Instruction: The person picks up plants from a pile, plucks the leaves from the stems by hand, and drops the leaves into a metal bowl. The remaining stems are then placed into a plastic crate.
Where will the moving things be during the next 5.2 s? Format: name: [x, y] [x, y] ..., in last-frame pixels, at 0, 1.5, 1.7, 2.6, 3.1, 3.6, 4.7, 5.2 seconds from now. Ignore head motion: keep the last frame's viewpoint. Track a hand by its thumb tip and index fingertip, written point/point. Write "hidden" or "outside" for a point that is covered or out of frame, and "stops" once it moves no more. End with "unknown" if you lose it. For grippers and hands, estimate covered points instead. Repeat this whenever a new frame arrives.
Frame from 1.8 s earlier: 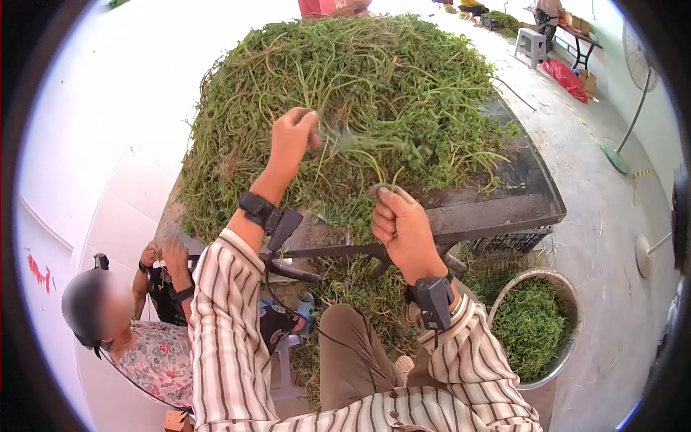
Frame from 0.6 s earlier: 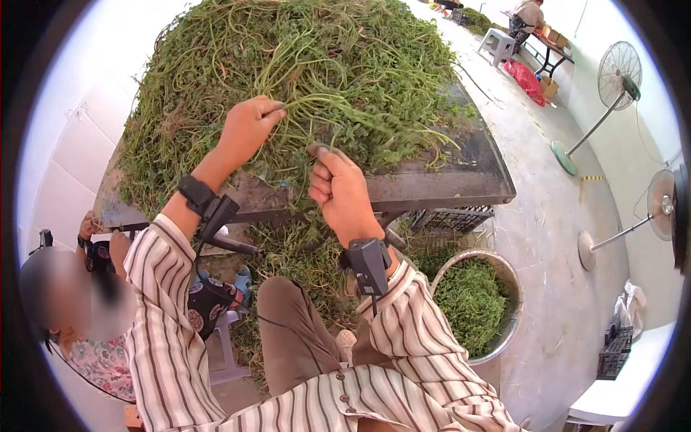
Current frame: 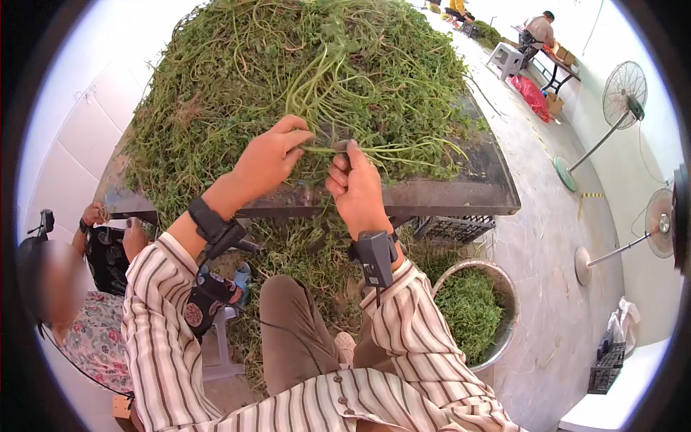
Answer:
leafy green sprig: [389, 153] [401, 152] [404, 153] [399, 152] [390, 149] [338, 142] [296, 89] [315, 107]
left hand: [300, 152]/[312, 138] [311, 137]/[308, 133] [313, 133]/[308, 130] [319, 128]/[313, 126] [283, 109]/[280, 100] [307, 182]/[303, 160] [260, 133]/[256, 133] [280, 146]/[276, 144]
right hand: [352, 143]/[342, 149] [370, 138]/[362, 151] [362, 140]/[354, 151] [349, 148]/[343, 161] [341, 144]/[341, 162] [300, 182]/[302, 182] [328, 152]/[317, 146] [297, 179]/[298, 170]

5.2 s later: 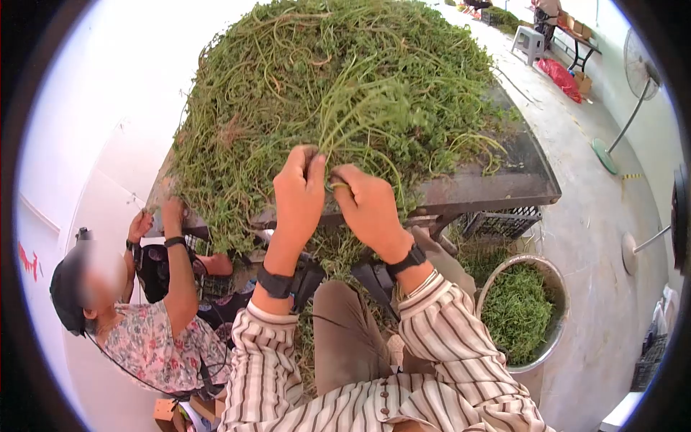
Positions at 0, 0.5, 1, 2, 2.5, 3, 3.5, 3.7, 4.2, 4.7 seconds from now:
leafy green sprig: [348, 117] [310, 118] [269, 119] [292, 126] [251, 125] [314, 165] [323, 158] [308, 149] [308, 168] [292, 175]
left hand: [319, 156]/[315, 154] [282, 165]/[290, 164] [262, 154]/[274, 150] [272, 161]/[289, 161] [246, 159]/[261, 157] [293, 187]/[294, 188] [308, 190]/[310, 191] [291, 191]/[301, 195] [292, 206]/[302, 209] [282, 214]/[286, 233]
right hand: [339, 185]/[339, 177] [394, 143]/[397, 134] [309, 215]/[309, 210] [369, 155]/[376, 140] [312, 238]/[315, 232] [319, 218]/[324, 214] [326, 201]/[324, 197] [364, 156]/[363, 147] [326, 194]/[314, 177] [349, 174]/[345, 167]

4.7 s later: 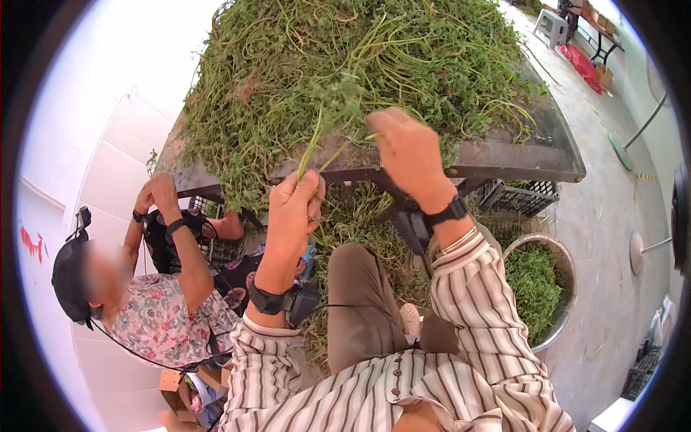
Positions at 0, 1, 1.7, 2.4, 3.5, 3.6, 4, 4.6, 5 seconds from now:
leafy green sprig: [322, 127] [302, 144] [290, 170] [262, 210] [269, 229] [269, 226] [292, 233] [550, 165] [516, 310]
left hand: [309, 171]/[313, 192] [296, 164]/[302, 184] [279, 187]/[286, 209] [257, 222]/[269, 241] [248, 217]/[261, 210] [248, 217]/[262, 209] [270, 219]/[287, 207] [276, 228]/[289, 204] [286, 235]/[296, 220]
right hand: [385, 130]/[381, 122] [323, 158]/[315, 147] [336, 131]/[334, 124] [411, 89]/[406, 88] [576, 289]/[578, 287] [581, 270]/[576, 267] [377, 240]/[361, 235] [529, 199]/[516, 201] [509, 315]/[503, 320]

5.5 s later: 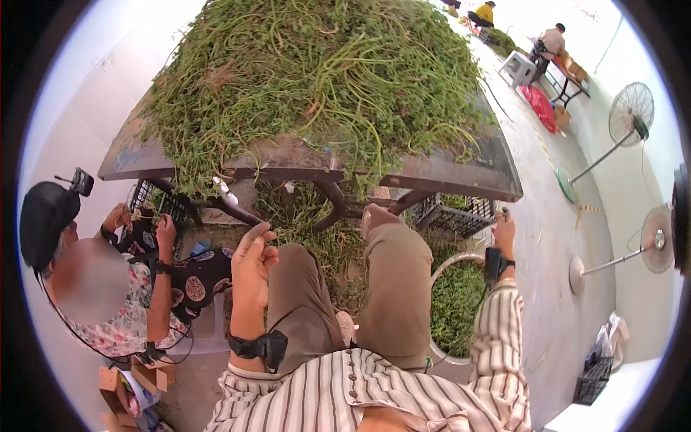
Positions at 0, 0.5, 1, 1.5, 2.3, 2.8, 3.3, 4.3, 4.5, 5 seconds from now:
long-stemmed branching green plant: [348, 73] [348, 73] [348, 73] [348, 73] [357, 76] [354, 79] [341, 74] [336, 69] [324, 57] [338, 71]
left hand: [258, 238]/[265, 226] [265, 218]/[272, 204] [288, 142]/[291, 128] [321, 130]/[323, 122] [330, 107]/[321, 95] [328, 105]/[321, 107] [313, 95]/[302, 105] [315, 80]/[300, 76] [300, 62]/[284, 60] [314, 84]/[301, 77]
right hand: [497, 212]/[497, 211] [406, 140]/[393, 135] [339, 125]/[328, 122] [345, 117]/[337, 114] [338, 112]/[331, 115] [336, 119]/[331, 125] [362, 118]/[356, 124] [352, 118]/[350, 103] [359, 125]/[361, 112] [372, 103]/[363, 101]

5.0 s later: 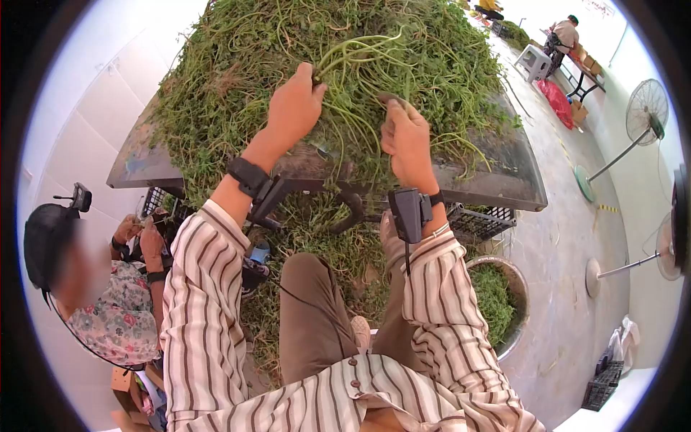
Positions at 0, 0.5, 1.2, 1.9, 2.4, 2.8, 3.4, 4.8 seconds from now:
long-stemmed branching green plant: [351, 70] [369, 92] [374, 81] [360, 68] [362, 64] [370, 69] [374, 73] [387, 94]
left hand: [325, 86]/[311, 78] [328, 96]/[316, 92] [341, 96]/[333, 95] [324, 75]/[305, 87] [331, 69]/[313, 80] [342, 82]/[326, 91] [342, 84]/[328, 93] [360, 114]/[345, 112]
right hand: [390, 105]/[380, 103] [396, 101]/[392, 107] [346, 112]/[349, 97] [400, 113]/[403, 111] [365, 119]/[365, 123] [347, 124]/[355, 115] [347, 127]/[354, 130] [373, 121]/[366, 131]

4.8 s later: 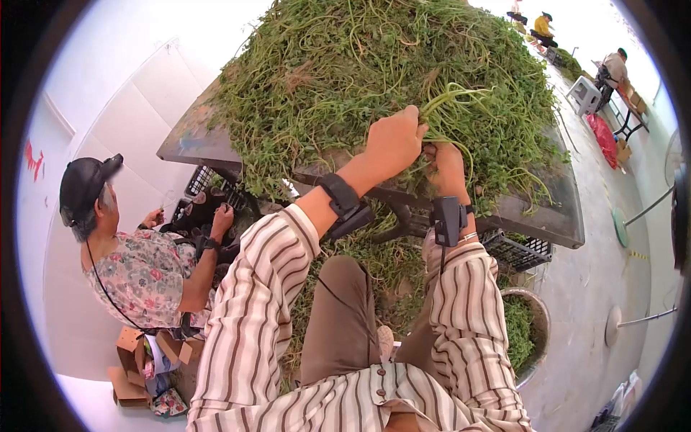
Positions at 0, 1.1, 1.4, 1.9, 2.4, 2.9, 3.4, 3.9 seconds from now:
long-stemmed branching green plant: [451, 111] [452, 106] [450, 105] [433, 105] [452, 109] [459, 112] [465, 112] [467, 113]
left hand: [424, 127]/[411, 123] [428, 111]/[411, 111] [422, 112]/[408, 111] [408, 105]/[393, 110] [421, 119]/[407, 117] [426, 121]/[407, 127] [430, 111]/[417, 118] [435, 109]/[422, 116]
right hand: [434, 136]/[427, 145] [437, 148]/[439, 148] [425, 150]/[434, 162] [418, 162]/[425, 171] [456, 143]/[452, 144] [429, 144]/[433, 153] [434, 141]/[439, 152] [440, 143]/[438, 153]

